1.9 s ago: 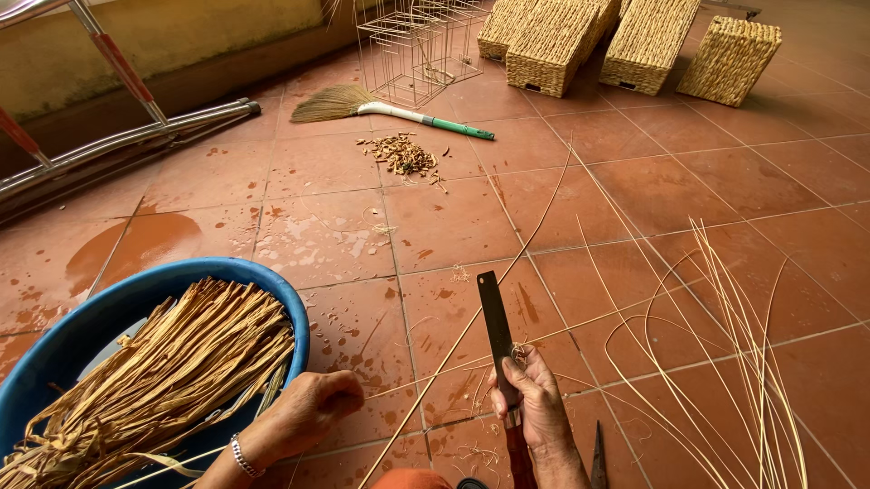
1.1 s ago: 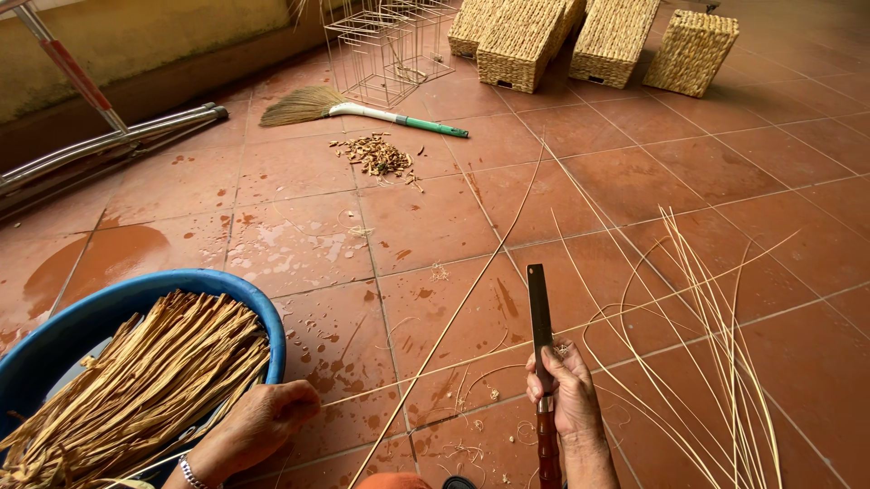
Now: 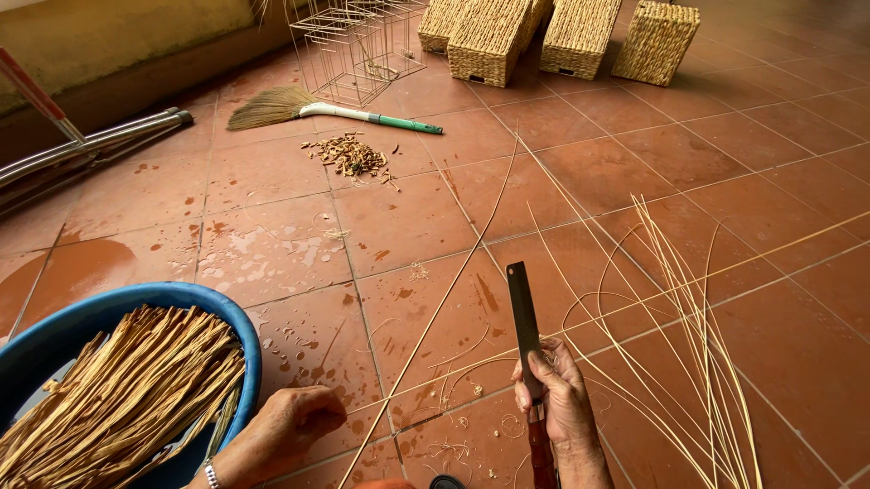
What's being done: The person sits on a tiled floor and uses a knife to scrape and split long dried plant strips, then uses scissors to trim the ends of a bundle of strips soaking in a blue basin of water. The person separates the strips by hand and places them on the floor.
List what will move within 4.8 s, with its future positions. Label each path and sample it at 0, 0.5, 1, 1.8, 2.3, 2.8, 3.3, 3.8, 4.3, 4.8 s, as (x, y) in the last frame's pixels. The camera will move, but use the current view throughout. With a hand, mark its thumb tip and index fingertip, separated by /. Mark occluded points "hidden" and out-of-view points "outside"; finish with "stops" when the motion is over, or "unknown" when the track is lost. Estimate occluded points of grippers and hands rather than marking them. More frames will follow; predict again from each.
knife with red-brown wooden handle: (531, 371) (577, 372) (561, 387) (526, 381) (472, 406) (432, 430) (463, 402) (492, 392) (522, 384) (450, 402)
long thin shaved plant strip: (503, 356) (543, 351) (392, 376) (367, 391) (380, 400) (393, 412) (393, 411) (386, 416) (382, 407) (384, 409)
left hand: (338, 422)/(341, 413) (315, 429)/(318, 423) (328, 410)/(336, 399) (350, 400)/(347, 398) (372, 408)/(372, 420) (386, 415)/(386, 432) (378, 417)/(376, 437) (369, 423)/(365, 442) (357, 421)/(353, 419) (360, 422)/(366, 378)
right hand: (535, 353)/(534, 345) (583, 350)/(581, 339) (565, 368)/(548, 342) (524, 361)/(523, 344) (473, 396)/(458, 376) (431, 416)/(428, 398) (466, 389)/(463, 374) (496, 382)/(492, 366) (526, 372)/(521, 357) (452, 388)/(451, 371)

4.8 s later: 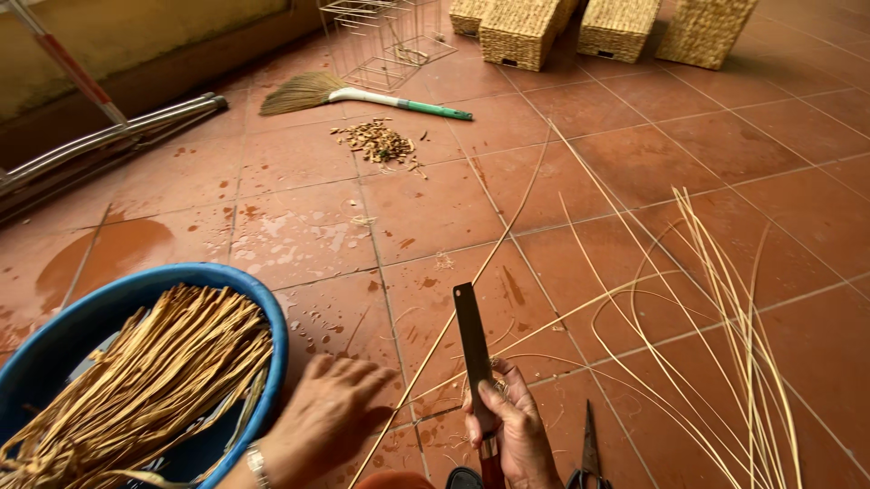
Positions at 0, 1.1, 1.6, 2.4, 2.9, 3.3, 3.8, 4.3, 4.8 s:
knife with red-brown wooden handle: (483, 398) (475, 387) (482, 383) (491, 379) (458, 404) (477, 395) (500, 384) (522, 376) (535, 374)
long thin shaved plant strip: (415, 399) (392, 400) (362, 402) (359, 400) (413, 395) (394, 403) (367, 402) (354, 399) (349, 399)
left hand: (391, 412)/(398, 368) (376, 414)/(376, 413) (348, 418)/(352, 410) (331, 407)/(339, 392) (404, 404)/(400, 400) (380, 413)/(380, 410) (345, 415)/(342, 413) (320, 412)/(322, 407) (318, 412)/(316, 408)
right hand: (485, 384)/(484, 366) (476, 373)/(471, 361) (484, 370)/(483, 356) (493, 366)/(492, 354) (459, 387)/(459, 375) (477, 379)/(478, 368) (501, 370)/(504, 360) (524, 363)/(524, 356) (538, 359)/(537, 353)

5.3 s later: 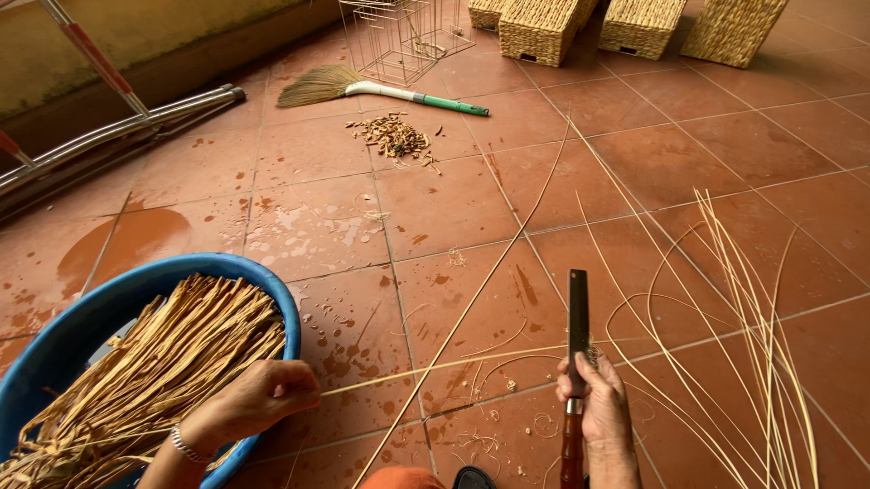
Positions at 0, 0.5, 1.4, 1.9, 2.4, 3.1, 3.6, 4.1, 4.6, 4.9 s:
knife with red-brown wooden handle: (578, 369) (489, 425) (509, 404) (463, 446) (482, 425) (504, 413) (486, 409) (476, 412) (495, 405) (528, 399)
long thin shaved plant strip: (353, 387) (394, 370) (417, 381) (436, 393) (419, 401) (407, 381) (396, 376) (422, 381) (444, 389) (461, 386)
left hand: (317, 400)/(317, 398) (385, 384)/(382, 381) (400, 395)/(402, 386) (400, 422)/(391, 324) (396, 424)/(394, 329) (373, 402)/(379, 396) (353, 398)/(358, 397) (392, 395)/(396, 386) (418, 399)/(412, 394) (407, 399)/(401, 397)
right hand: (581, 357)/(577, 351) (489, 425)/(490, 362) (508, 395)/(513, 340) (462, 443)/(462, 362) (480, 421)/(469, 377) (512, 407)/(494, 374) (487, 395)/(473, 365) (473, 393)/(468, 375) (496, 389)/(494, 382) (531, 386)/(529, 379)

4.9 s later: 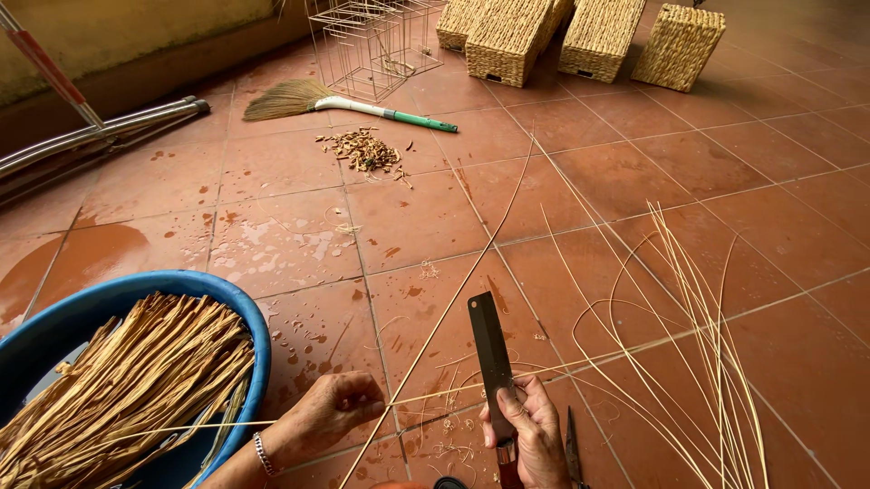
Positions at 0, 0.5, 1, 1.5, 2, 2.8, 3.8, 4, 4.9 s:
knife with red-brown wooden handle: (500, 403) (537, 401) (576, 406) (634, 417) (698, 433) (498, 425) (508, 422) (485, 438) outside
long thin shaved plant strip: (435, 394) (436, 393) (437, 400) (445, 400) (449, 397) (431, 367) (411, 377) (406, 364) (395, 376)
left hand: (382, 409)/(376, 408) (366, 409)/(362, 411) (347, 411)/(338, 415) (322, 404)/(318, 403) (308, 396)/(302, 396) (415, 378)/(413, 381) (398, 385)/(397, 386) (396, 373)/(393, 377) (388, 378)/(396, 370)
right hand: (503, 391)/(501, 384) (535, 386)/(534, 383) (573, 394)/(570, 392) (633, 400)/(628, 399) (693, 417)/(691, 412) (514, 424)/(498, 368) (519, 411)/(512, 367) (495, 437)/(484, 396) (521, 484)/(542, 461)

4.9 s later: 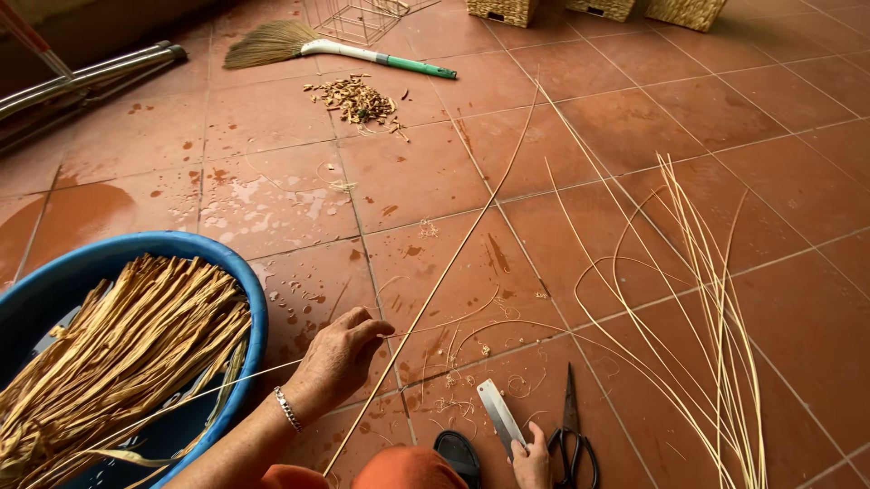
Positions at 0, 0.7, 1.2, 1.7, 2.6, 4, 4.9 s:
knife with red-brown wooden handle: (517, 446) (519, 433) (522, 423) (522, 423) (522, 423) (522, 423) (526, 429)
long thin shaved plant strip: (387, 337) (415, 369) (421, 270) (504, 204) outside (739, 246) (739, 246)
left hand: (380, 339)/(388, 330) (415, 374)/(423, 345) (393, 290)/(387, 295) (522, 92)/(516, 97) (444, 359)/(446, 348) (366, 373)/(359, 373) (367, 313)/(368, 313)
right hand: (512, 434)/(533, 413) (522, 331)/(523, 325) (588, 291)/(568, 279) (481, 347)/(471, 339) outside (594, 463)/(596, 456) unknown

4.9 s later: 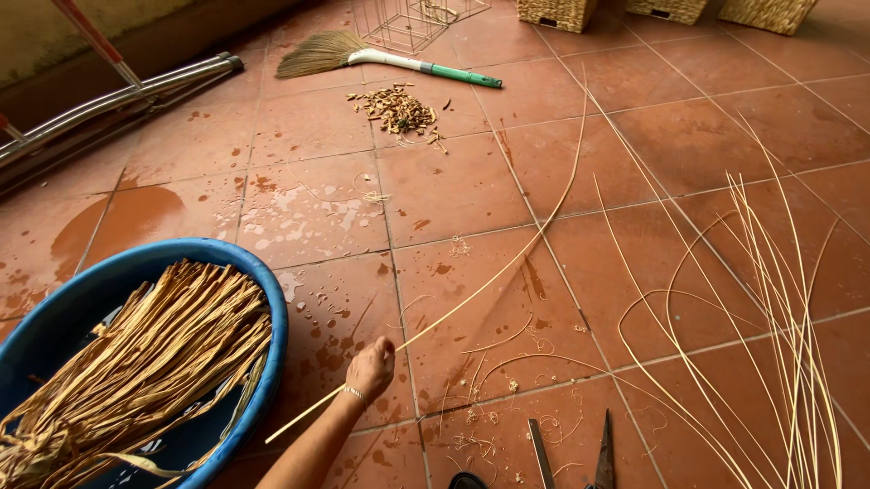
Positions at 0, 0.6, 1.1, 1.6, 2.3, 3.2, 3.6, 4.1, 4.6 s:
knife with red-brown wooden handle: outside outside outside (396, 486) outside outside outside outside outside
long flat pale plant strip: (506, 268) (539, 278) (545, 324) (504, 305) (480, 300) (496, 309) (509, 313) (499, 307) (500, 324)
left hand: (388, 351)/(389, 350) (402, 385)/(408, 378) outside/(398, 476) outside outside outside outside outside outside

